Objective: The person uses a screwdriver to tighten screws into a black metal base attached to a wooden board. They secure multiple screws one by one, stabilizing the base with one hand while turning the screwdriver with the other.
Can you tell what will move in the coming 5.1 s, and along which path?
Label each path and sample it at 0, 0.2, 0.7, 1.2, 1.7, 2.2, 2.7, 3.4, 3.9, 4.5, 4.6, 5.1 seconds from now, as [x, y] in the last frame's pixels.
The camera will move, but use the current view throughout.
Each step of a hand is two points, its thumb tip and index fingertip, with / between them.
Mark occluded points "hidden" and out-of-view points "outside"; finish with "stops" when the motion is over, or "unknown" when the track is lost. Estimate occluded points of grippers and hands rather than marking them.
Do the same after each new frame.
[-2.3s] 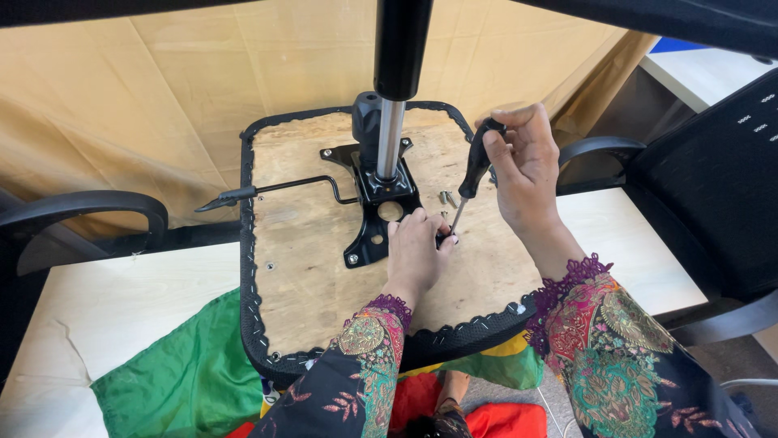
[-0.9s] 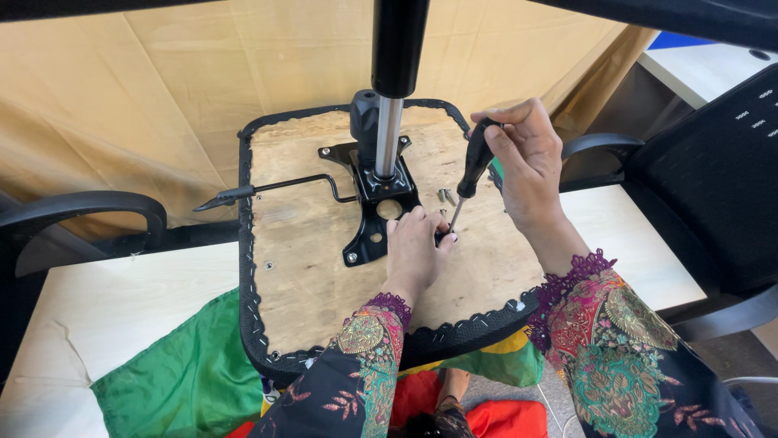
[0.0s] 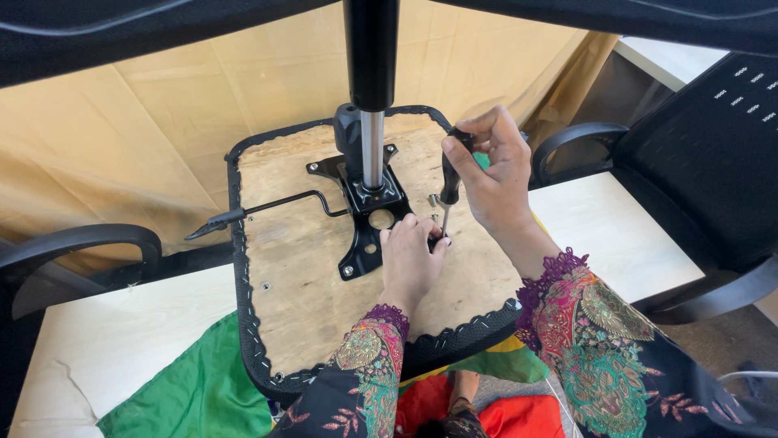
black-handled screwdriver: [451, 184] [454, 183] [452, 182] [451, 188] [449, 193] [452, 187] [466, 192] [535, 164] [494, 215] [488, 217] [490, 218] [497, 214]
left hand: [448, 243]/[438, 238] [448, 242]/[438, 239] [446, 242]/[437, 240] [449, 243]/[438, 240] [448, 242]/[439, 240] [449, 244]/[438, 241] [446, 243]/[437, 241] [440, 245]/[435, 231] [400, 270]/[353, 223] [379, 276]/[350, 238] [377, 278]/[350, 242] [371, 279]/[350, 251]
right hand: [447, 139]/[463, 132] [445, 141]/[470, 136] [445, 138]/[468, 134] [462, 151]/[470, 127] [437, 160]/[461, 141] [452, 157]/[467, 123] [466, 159]/[489, 124] [527, 155]/[550, 125] [496, 219]/[502, 191] [499, 212]/[505, 201] [500, 204]/[506, 196] [506, 213]/[512, 201]

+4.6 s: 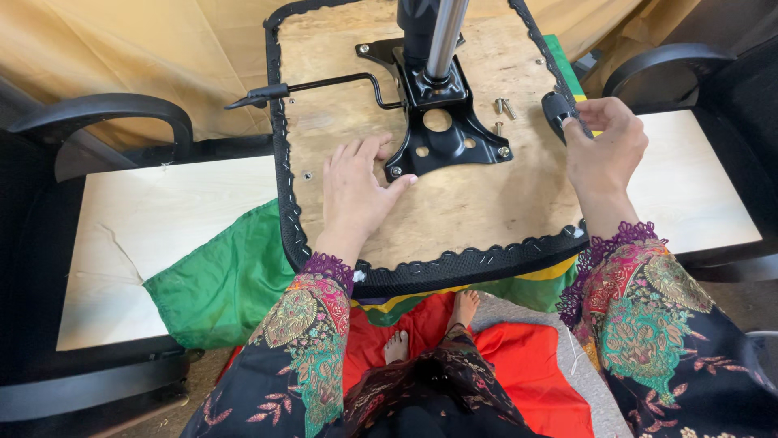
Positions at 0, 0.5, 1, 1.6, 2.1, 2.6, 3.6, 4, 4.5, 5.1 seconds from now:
black-handled screwdriver: [568, 124] [569, 125] [573, 126] [570, 123] [581, 152] stops
long silver screw: hidden hidden hidden hidden hidden hidden hidden [529, 128] [524, 110] [406, 171]
small bunch of silver screws: [502, 107] [502, 107] [502, 107] [502, 107] [508, 112] [514, 117] [512, 126] [501, 131] stops
left hand: [412, 183]/[388, 139] [405, 183]/[386, 149] [405, 185]/[386, 154] [404, 188]/[386, 155] [403, 189]/[386, 157] [404, 187]/[387, 157] [404, 187]/[388, 159] [402, 184]/[387, 162] [399, 184]/[386, 160] [399, 187]/[386, 166]
right hand: [569, 119]/[579, 110] [570, 133]/[581, 118] [561, 133]/[573, 117] [546, 117]/[549, 106] [490, 122]/[474, 103] [496, 131]/[495, 121] [528, 124]/[523, 108] [536, 132]/[535, 123] [507, 110]/[509, 98] [407, 169]/[406, 158]

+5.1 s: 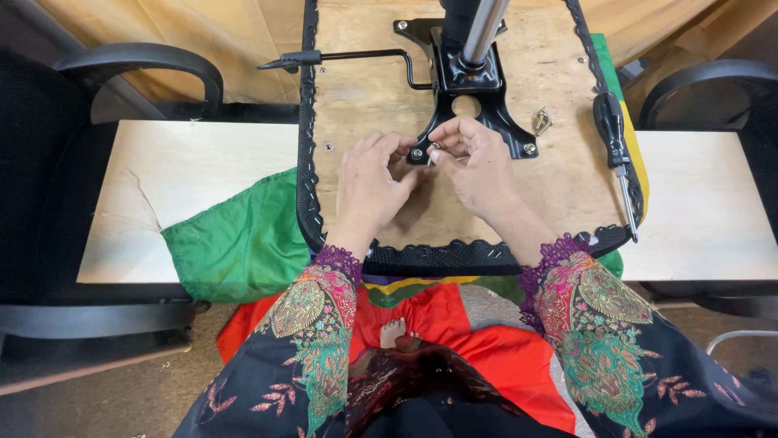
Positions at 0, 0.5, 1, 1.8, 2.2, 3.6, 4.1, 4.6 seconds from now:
black-handled screwdriver: [617, 155] [617, 155] [617, 155] [626, 168] [622, 153] [416, 84] [316, 93] [299, 76]
long silver screw: [432, 156] [407, 159] [398, 164] [368, 153] [356, 157] hidden [309, 151] [309, 150]
left hand: [422, 171]/[412, 148] [404, 166]/[400, 155] [373, 149]/[366, 151] [371, 157]/[362, 149] [363, 154]/[356, 149] [316, 140]/[309, 134] [321, 136]/[316, 138] [322, 137]/[315, 140]
right hand: [433, 153]/[434, 142] [421, 166]/[420, 159] [569, 151]/[584, 135] [580, 158]/[610, 137] [591, 150]/[593, 153] [370, 83]/[404, 10] [325, 103]/[337, 14] [315, 95]/outside

